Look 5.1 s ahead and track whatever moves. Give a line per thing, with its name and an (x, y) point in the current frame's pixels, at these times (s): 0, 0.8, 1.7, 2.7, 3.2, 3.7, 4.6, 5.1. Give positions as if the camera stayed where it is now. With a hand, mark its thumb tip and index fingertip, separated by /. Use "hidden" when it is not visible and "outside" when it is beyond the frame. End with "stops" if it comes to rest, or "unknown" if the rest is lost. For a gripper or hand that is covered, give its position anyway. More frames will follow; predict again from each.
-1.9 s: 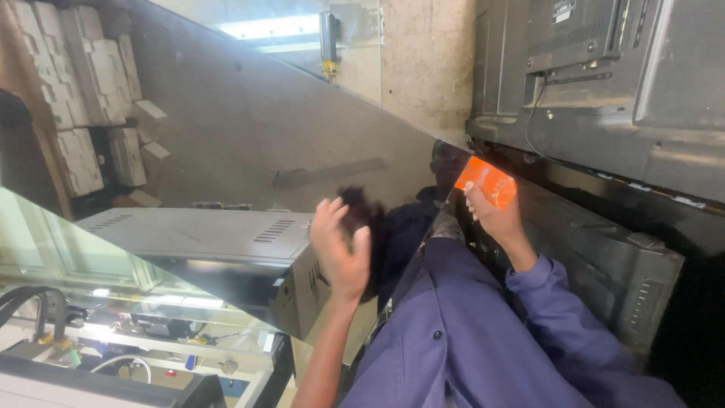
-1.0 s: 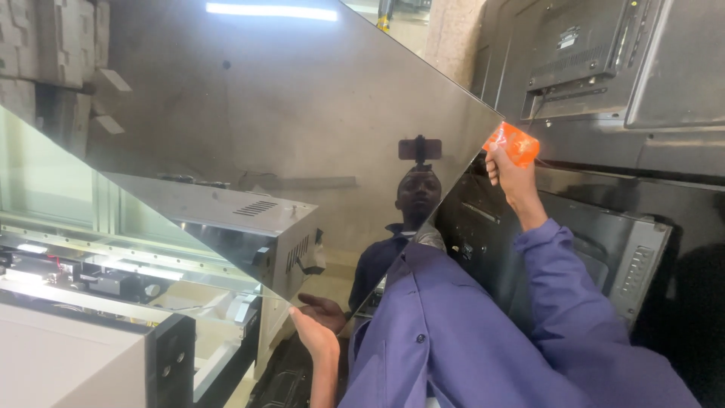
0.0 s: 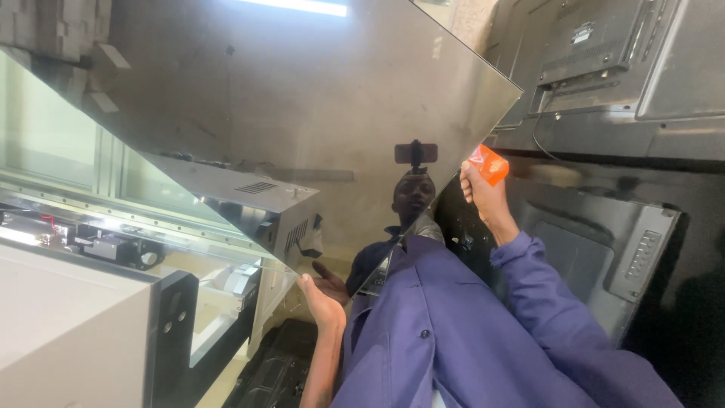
large dark glossy screen panel: (283, 113) (307, 117) (278, 127) (274, 130) (272, 129) (272, 123) (281, 114) (279, 118)
orange plastic card: (489, 164) (495, 152) (479, 171) (474, 180) (475, 178) (487, 166) (491, 155) (491, 152)
left hand: (300, 274)/(304, 271) (308, 267)/(314, 259) (299, 275)/(300, 267) (303, 271)/(302, 263) stops
right hand: (463, 161)/(463, 175) (466, 146)/(467, 157) (457, 163)/(460, 175) (450, 171)/(448, 184) (450, 171)/(450, 184) (472, 161)/(471, 178) (466, 165)/(468, 176) (458, 164)/(455, 177)

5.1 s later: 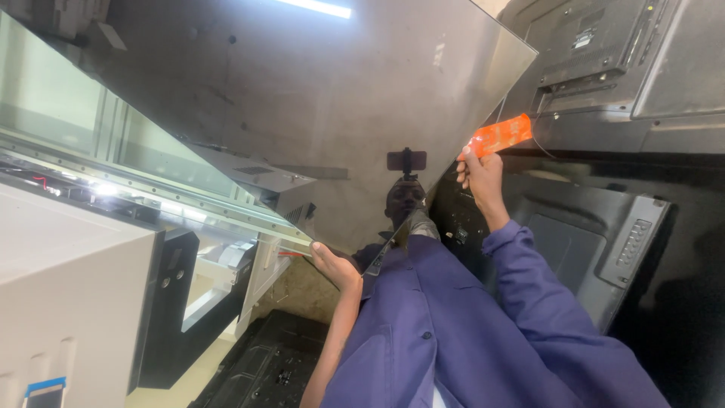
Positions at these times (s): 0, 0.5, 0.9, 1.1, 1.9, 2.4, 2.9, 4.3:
large dark glossy screen panel: (297, 79) (288, 85) (286, 86) (287, 86) (283, 95) (285, 97) (285, 90) outside
orange plastic card: (498, 136) (486, 146) (486, 153) (482, 150) (468, 166) (478, 169) (535, 159) (543, 104)
left hand: (311, 242)/(307, 237) (308, 239)/(302, 235) (310, 237)/(305, 234) (311, 238)/(304, 234) (313, 241)/(308, 236) (315, 244)/(310, 238) (313, 244)/(311, 240) (505, 43)/(510, 40)
right hand: (465, 146)/(461, 159) (454, 156)/(453, 168) (451, 163)/(450, 175) (452, 160)/(448, 172) (437, 173)/(438, 185) (441, 176)/(441, 187) (495, 167)/(493, 180) (554, 80)/(546, 85)

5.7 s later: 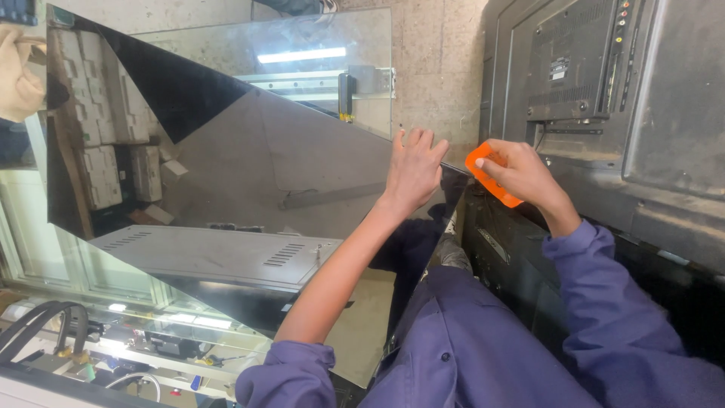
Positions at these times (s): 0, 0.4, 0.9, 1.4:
orange plastic card: (492, 175) (484, 171) (474, 168) (471, 162)
left hand: (435, 160)/(438, 158) (445, 181)/(440, 163) (448, 188)/(442, 163) (445, 187)/(442, 164)
right hand: (481, 160)/(478, 161) (474, 165)/(479, 165) (465, 175)/(475, 171) (463, 175)/(479, 173)

